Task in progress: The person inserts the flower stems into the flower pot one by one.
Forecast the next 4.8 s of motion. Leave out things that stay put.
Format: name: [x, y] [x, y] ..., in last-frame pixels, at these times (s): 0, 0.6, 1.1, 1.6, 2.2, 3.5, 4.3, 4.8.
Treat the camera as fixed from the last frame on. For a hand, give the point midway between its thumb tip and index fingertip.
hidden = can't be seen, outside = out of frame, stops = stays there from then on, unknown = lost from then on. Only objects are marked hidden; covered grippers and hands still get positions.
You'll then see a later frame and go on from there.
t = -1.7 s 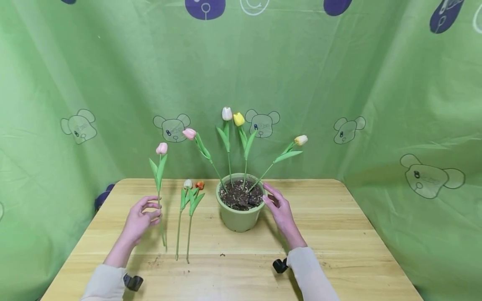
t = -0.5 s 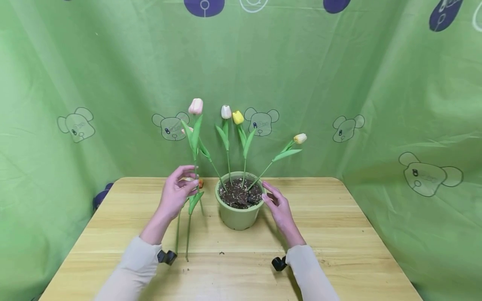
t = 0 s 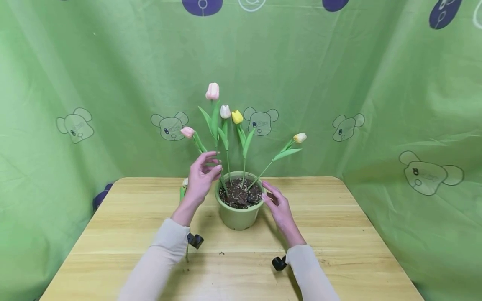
pink tulip: [216, 142] [226, 144] [230, 145] [234, 146] [234, 149] [238, 154] [240, 155] [235, 154]
left hand: [231, 160] [240, 158] [243, 161] [246, 164] [246, 167] [247, 173] stops

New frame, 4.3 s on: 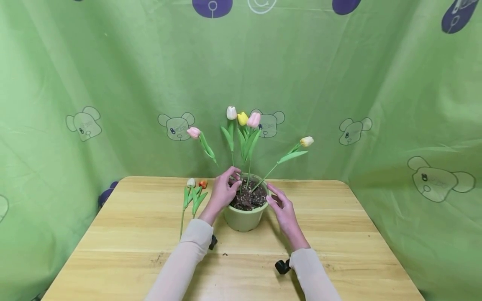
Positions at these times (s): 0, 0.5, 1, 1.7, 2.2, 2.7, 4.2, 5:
pink tulip: [246, 156] [240, 156] [231, 153] stops
left hand: [253, 177] [253, 175] [247, 174] [220, 174] [196, 189] [189, 210] [196, 219] [189, 218]

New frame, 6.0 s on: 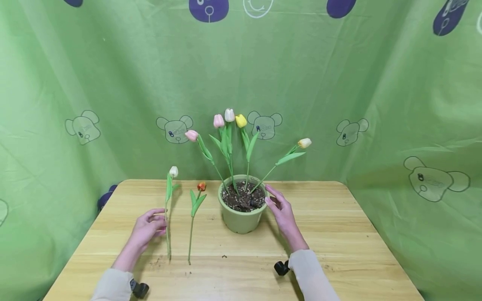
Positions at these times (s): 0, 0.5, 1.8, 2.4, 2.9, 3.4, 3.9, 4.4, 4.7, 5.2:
white tulip: [166, 206] [165, 196] [181, 179] [201, 169] [216, 159] [236, 150] [243, 150] [248, 152] [251, 151] [256, 154]
left hand: [179, 215] [178, 208] [195, 194] [214, 185] [229, 176] [247, 166] [253, 166] [258, 168] [262, 167] [267, 169]

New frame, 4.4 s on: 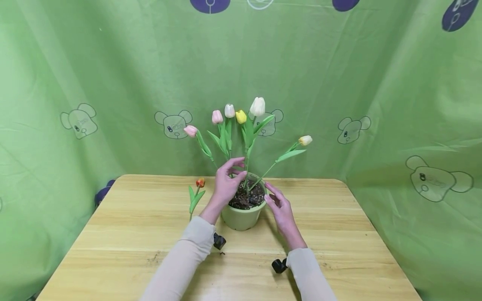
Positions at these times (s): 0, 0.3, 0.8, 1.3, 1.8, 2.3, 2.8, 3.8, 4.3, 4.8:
white tulip: [248, 149] [252, 149] [256, 152] [265, 157] [274, 165] [272, 169] [269, 169] [270, 167] [276, 172] [276, 173]
left hand: [258, 165] [262, 165] [267, 167] [272, 172] [275, 181] [273, 185] [272, 185] [270, 184] [269, 181] [250, 178]

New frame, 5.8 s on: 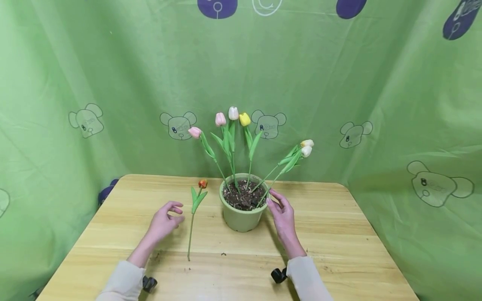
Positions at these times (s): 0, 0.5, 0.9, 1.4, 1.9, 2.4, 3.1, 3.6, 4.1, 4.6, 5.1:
orange-yellow tulip: [193, 214] [193, 214] [193, 214] [192, 214] [189, 214] [184, 208] [177, 193] [176, 181] [187, 164] [209, 151] [224, 152]
left hand: [196, 210] [202, 227] [203, 228] [203, 227] [201, 224] [197, 220] [192, 208] [194, 199] [208, 184] [231, 172] [241, 170]

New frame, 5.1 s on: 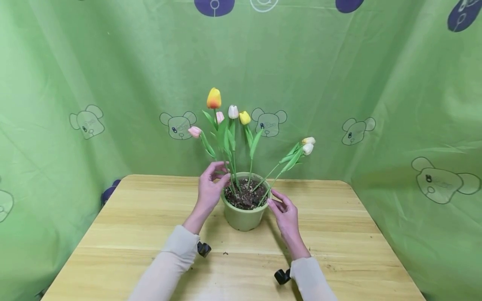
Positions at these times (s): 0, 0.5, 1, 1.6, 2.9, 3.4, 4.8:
orange-yellow tulip: [224, 151] [228, 155] [230, 160] [232, 163] [230, 165] [231, 165] [219, 164]
left hand: [241, 169] [242, 174] [245, 177] [246, 184] [245, 183] [246, 184] [240, 182]

